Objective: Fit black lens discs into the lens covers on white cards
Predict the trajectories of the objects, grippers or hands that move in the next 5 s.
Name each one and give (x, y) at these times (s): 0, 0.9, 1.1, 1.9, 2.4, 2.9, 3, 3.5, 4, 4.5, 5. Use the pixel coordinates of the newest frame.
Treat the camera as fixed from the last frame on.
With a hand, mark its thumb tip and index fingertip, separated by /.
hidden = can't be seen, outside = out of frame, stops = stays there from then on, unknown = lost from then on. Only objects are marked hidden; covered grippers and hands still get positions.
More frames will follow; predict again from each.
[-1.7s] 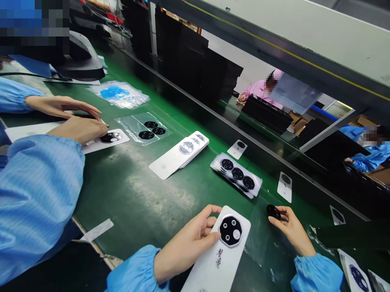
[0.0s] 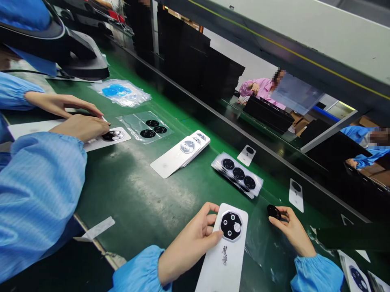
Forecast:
white card with lens cover: (224, 255) (226, 258) (231, 265) (233, 271) (233, 273) (233, 273) (233, 273) (233, 274) (233, 274) (225, 275) (224, 276)
black lens disc: (274, 213) (277, 212) (272, 224) (253, 242) (241, 244) (241, 244) (241, 244) (241, 243) (241, 244) (238, 247) (236, 245)
left hand: (230, 231)/(222, 218) (233, 230)/(227, 209) (234, 231)/(231, 218) (236, 234)/(234, 223) (236, 237)/(234, 225) (236, 237)/(235, 225) (236, 237)/(235, 225) (237, 238)/(235, 225) (238, 236)/(237, 229) (240, 237)/(236, 228) (239, 234)/(235, 226)
right hand: (271, 215)/(275, 210) (275, 218)/(280, 206) (274, 233)/(278, 217) (257, 253)/(256, 234) (248, 257)/(245, 236) (246, 258)/(243, 237) (246, 257)/(243, 236) (246, 258)/(243, 238) (245, 258)/(244, 239) (240, 258)/(243, 243) (246, 247)/(248, 231)

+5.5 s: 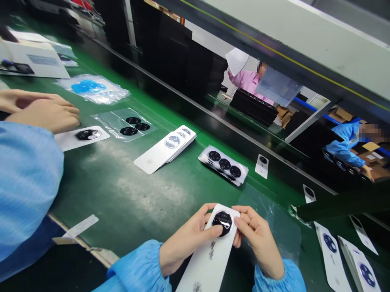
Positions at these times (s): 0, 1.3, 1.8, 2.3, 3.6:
white card with lens cover: (211, 251) (212, 254) (211, 259) (212, 249) (214, 226)
black lens disc: (222, 224) (225, 230) (219, 233) (216, 221) (214, 198)
left hand: (226, 223)/(225, 211) (225, 227)/(222, 212) (228, 220)/(214, 224) (222, 206)/(218, 209) (217, 199)/(206, 179)
right hand: (235, 215)/(231, 213) (231, 215)/(232, 221) (227, 220)/(229, 229) (229, 225)/(228, 236) (228, 240)/(225, 233)

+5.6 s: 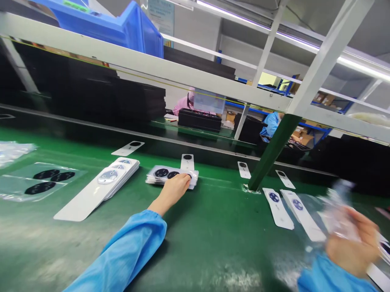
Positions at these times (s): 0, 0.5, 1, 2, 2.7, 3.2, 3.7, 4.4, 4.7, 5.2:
clear sheet of six black lens discs: (173, 174) (173, 174) (173, 174) (171, 176) (170, 173) (172, 174) (165, 176) (158, 169) (155, 166) (196, 182)
left hand: (192, 184)/(191, 179) (190, 179)/(189, 175) (189, 179)/(188, 175) (189, 181)/(189, 177) (186, 171)/(185, 170) (182, 167)/(180, 165) (152, 186)/(154, 184) unknown

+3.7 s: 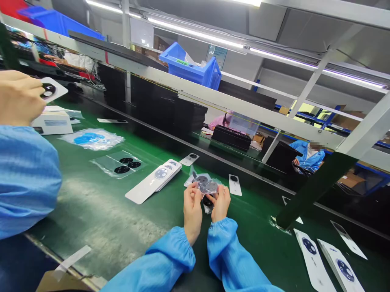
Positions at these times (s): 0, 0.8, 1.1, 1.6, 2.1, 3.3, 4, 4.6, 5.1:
clear sheet of six black lens discs: (205, 184) (201, 177) (200, 174) (240, 199) (248, 248) (245, 236) stops
clear plastic cover film: hidden hidden hidden hidden (250, 249) (246, 235) stops
right hand: (221, 184)/(216, 186) (199, 200)/(204, 188) (208, 187)/(208, 184) (249, 211)/(227, 231) (261, 243)/(255, 230) (241, 209)/(239, 212) stops

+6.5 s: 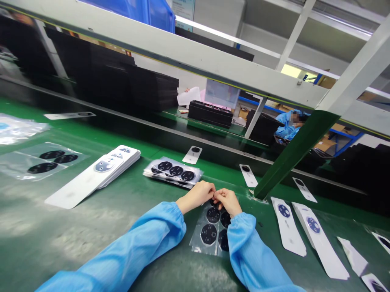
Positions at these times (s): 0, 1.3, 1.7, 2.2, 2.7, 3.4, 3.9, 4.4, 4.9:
right hand: (213, 192)/(212, 192) (213, 191)/(212, 193) (214, 192)/(212, 192) (213, 192)/(212, 193) (212, 192)/(211, 194) (212, 194)/(212, 194) (212, 195)/(212, 195) (213, 195)/(216, 198) (222, 197)/(214, 188)

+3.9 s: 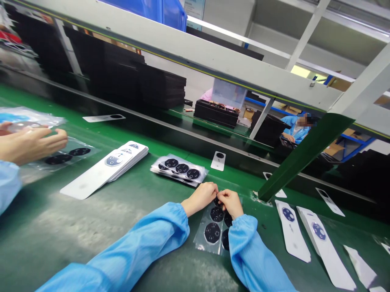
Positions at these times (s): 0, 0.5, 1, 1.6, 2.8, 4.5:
left hand: (220, 194)/(220, 189) (219, 190)/(218, 184) (218, 190)/(217, 184) (221, 190)/(221, 184) (235, 203)/(238, 198) (195, 273)/(205, 248)
right hand: (216, 194)/(216, 195) (217, 194)/(219, 197) (226, 196)/(218, 188) (233, 219)/(225, 216) unknown

